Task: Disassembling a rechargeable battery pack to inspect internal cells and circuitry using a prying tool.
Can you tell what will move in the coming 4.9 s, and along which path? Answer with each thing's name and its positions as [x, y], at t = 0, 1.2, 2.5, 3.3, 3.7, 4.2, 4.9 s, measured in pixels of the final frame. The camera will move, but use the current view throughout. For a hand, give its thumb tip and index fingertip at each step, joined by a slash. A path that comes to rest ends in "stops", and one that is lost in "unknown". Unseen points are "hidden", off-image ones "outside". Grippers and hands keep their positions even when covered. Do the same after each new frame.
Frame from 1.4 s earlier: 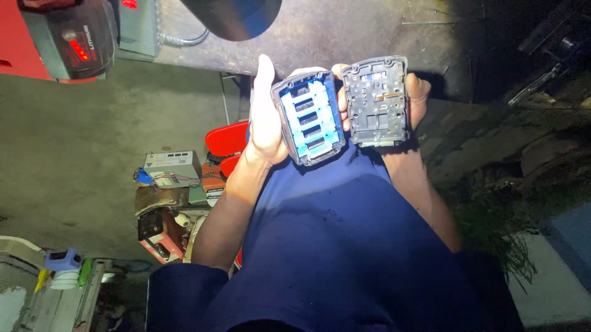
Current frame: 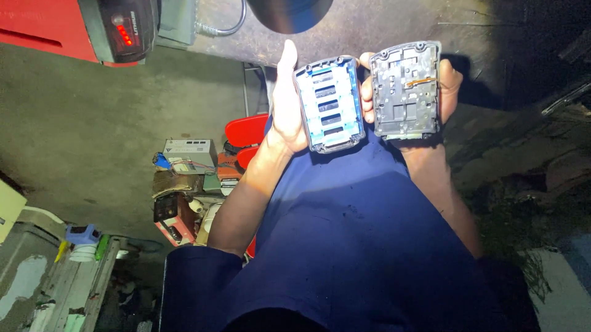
battery pack bottom case with blue cell holder: [330, 105] [336, 106] [330, 95] [322, 118] [320, 118] [340, 103] [383, 127]
battery pack top cover with red latches: [406, 91] [379, 100] [364, 104] [351, 127] [348, 127] [342, 136] [378, 150]
left hand: [291, 40]/[363, 68] [307, 65]/[341, 54] [342, 117]/[328, 51] [353, 157]/[330, 73] [342, 159]/[322, 67] [296, 152]/[304, 77] [389, 140]/[369, 101]
right hand: [446, 66]/[362, 61] [377, 94]/[377, 47] [346, 134]/[375, 70] [342, 145]/[362, 97] [330, 148]/[358, 90] [350, 143]/[356, 94] [384, 112]/[387, 97]

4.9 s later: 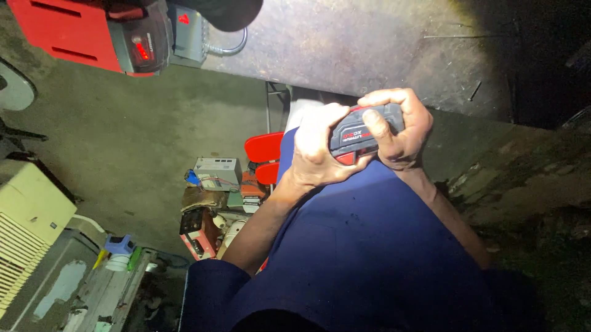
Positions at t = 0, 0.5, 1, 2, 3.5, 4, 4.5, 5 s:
battery pack bottom case with blue cell holder: [364, 131] [355, 107] [353, 94] [361, 134] [340, 165] [341, 170] stops
battery pack top cover with red latches: [360, 152] [359, 130] [351, 117] [385, 139] [354, 145] [358, 163] [361, 171] [360, 167]
small dark screw: [475, 90] [475, 90] [475, 90] [479, 94] [364, 158] stops
left hand: [371, 143]/[347, 106] [346, 122]/[343, 79] [341, 109]/[341, 84] [390, 166]/[365, 106] [337, 123]/[339, 121] [351, 137]/[350, 134] [362, 142]/[361, 145] [361, 139]/[360, 137]
right hand: [364, 117]/[367, 104] [391, 86]/[377, 95] [389, 83]/[375, 85] [479, 107]/[501, 100] [367, 164]/[365, 163] [361, 157]/[359, 159] [365, 166]/[366, 165] [365, 163]/[369, 158]

